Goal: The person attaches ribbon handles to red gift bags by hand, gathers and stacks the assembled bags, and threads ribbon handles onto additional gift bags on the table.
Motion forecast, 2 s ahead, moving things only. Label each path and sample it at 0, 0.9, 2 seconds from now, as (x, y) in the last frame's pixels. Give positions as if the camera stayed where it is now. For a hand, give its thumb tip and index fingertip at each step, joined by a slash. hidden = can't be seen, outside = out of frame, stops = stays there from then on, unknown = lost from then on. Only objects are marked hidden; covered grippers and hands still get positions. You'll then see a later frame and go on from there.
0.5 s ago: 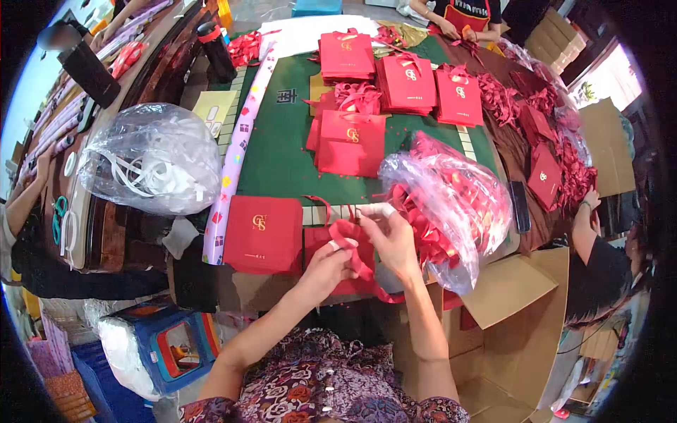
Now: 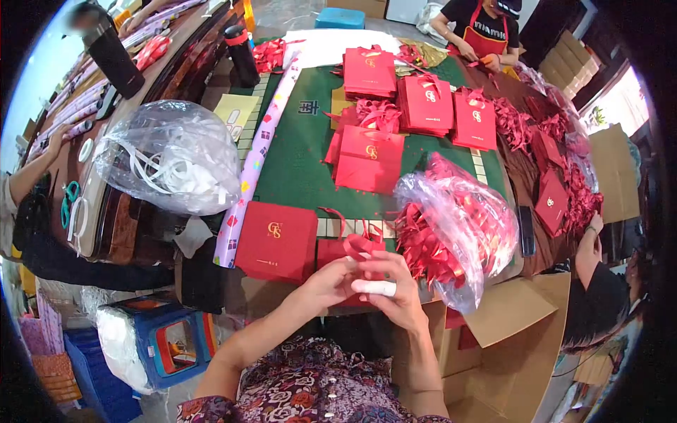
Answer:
red ribbon handle: (360, 250) (392, 290) (367, 271)
red gift bag: (347, 271) (345, 275) (354, 284)
left hand: (357, 259)/(369, 263) (326, 249)/(327, 244) (347, 262)/(342, 252)
right hand: (367, 292)/(358, 278) (348, 259)/(352, 253) (355, 243)/(358, 241)

